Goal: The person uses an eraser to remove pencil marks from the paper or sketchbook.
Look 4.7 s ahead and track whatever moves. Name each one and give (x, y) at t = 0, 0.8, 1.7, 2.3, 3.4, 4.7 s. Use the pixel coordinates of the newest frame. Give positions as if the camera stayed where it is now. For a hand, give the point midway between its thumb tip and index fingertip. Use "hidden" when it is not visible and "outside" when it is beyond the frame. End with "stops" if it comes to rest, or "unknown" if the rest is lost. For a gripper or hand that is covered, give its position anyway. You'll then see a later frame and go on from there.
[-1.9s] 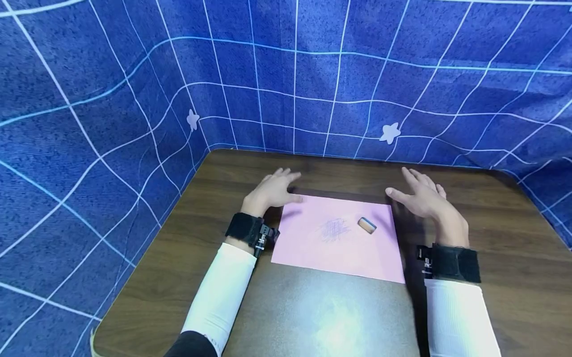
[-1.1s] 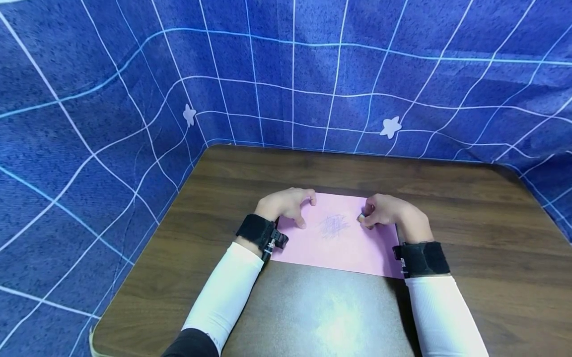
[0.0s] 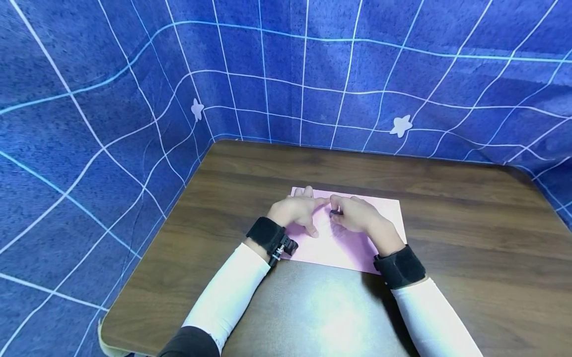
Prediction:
small eraser with a blue and orange sleeve: (337, 213) (336, 212) (357, 208) (328, 211) (358, 209) (331, 214)
left hand: (318, 218) (310, 232) stops
right hand: (328, 216) (328, 215) (348, 213) (320, 215) (348, 213) (320, 217)

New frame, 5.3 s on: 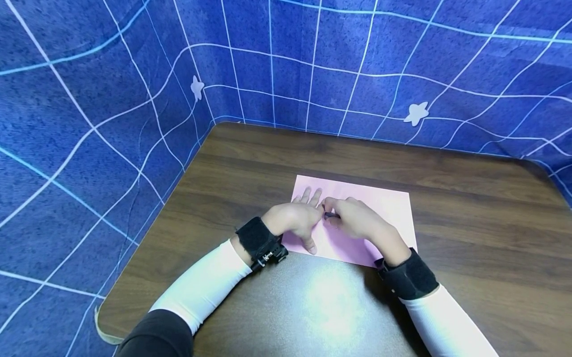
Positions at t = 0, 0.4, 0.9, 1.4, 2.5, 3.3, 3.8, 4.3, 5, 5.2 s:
small eraser with a blue and orange sleeve: (332, 215) (335, 214) (343, 205) (330, 214) (340, 208) (330, 216) (344, 208) (344, 207) (328, 218) (332, 216)
right hand: (321, 219) (327, 217) (337, 209) (321, 221) (337, 210) (322, 222) (339, 213) (340, 205) (319, 223) (323, 221)

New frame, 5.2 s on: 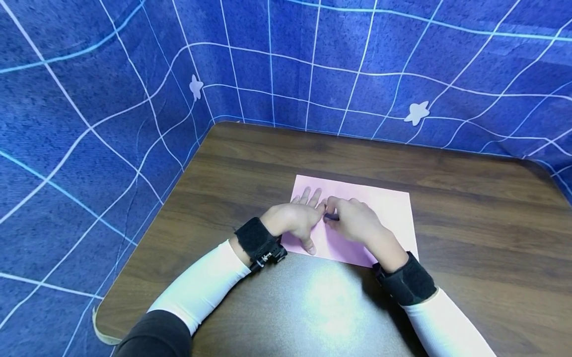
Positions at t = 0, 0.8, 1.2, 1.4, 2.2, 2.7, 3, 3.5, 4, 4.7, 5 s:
small eraser with a blue and orange sleeve: (332, 216) (344, 205) (334, 213) (334, 213) (333, 212) (334, 219) (333, 224) (335, 208) (334, 218) (337, 207) (336, 208)
right hand: (322, 221) (337, 209) (324, 217) (324, 218) (323, 216) (326, 227) (325, 229) (326, 214) (328, 224) (328, 213) (326, 214)

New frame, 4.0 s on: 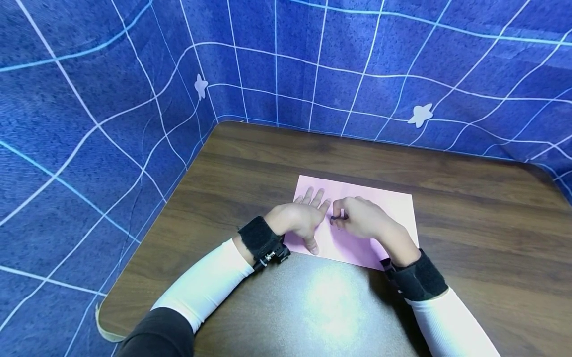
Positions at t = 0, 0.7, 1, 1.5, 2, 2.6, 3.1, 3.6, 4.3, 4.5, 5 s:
small eraser with a blue and orange sleeve: (338, 218) (341, 208) (340, 209) (340, 218) (340, 232) (345, 206) (344, 203) (343, 210) (338, 232) (341, 221) (342, 206)
right hand: (331, 224) (331, 213) (330, 214) (333, 224) (336, 237) (334, 208) (331, 207) (332, 215) (334, 237) (335, 223) (331, 209)

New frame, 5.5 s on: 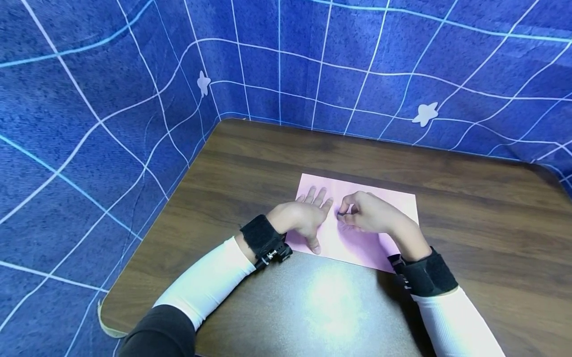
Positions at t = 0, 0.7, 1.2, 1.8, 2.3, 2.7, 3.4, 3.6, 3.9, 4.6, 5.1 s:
small eraser with a blue and orange sleeve: (344, 213) (341, 233) (340, 211) (340, 219) (340, 232) (338, 212) (336, 212) (334, 217) (334, 217) (340, 212) (352, 207)
right hand: (336, 220) (338, 237) (334, 215) (334, 225) (337, 235) (333, 218) (330, 218) (330, 222) (330, 221) (334, 216) (346, 211)

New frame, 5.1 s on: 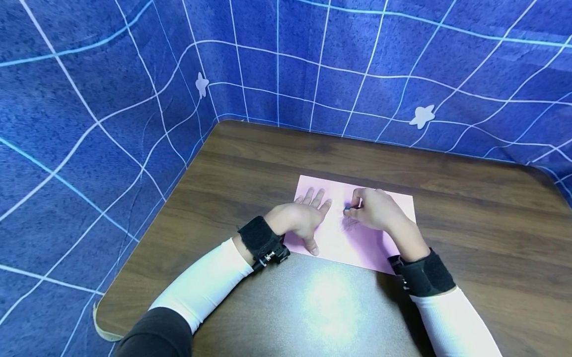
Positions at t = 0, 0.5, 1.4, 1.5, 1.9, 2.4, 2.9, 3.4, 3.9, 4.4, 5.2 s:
small eraser with a blue and orange sleeve: (350, 208) (347, 204) (346, 214) (345, 218) (344, 225) (364, 217) (342, 225) (344, 224) (362, 219) (345, 223) (353, 223)
right hand: (344, 212) (337, 207) (335, 220) (335, 225) (337, 232) (358, 222) (334, 228) (336, 230) (354, 225) (339, 228) (347, 228)

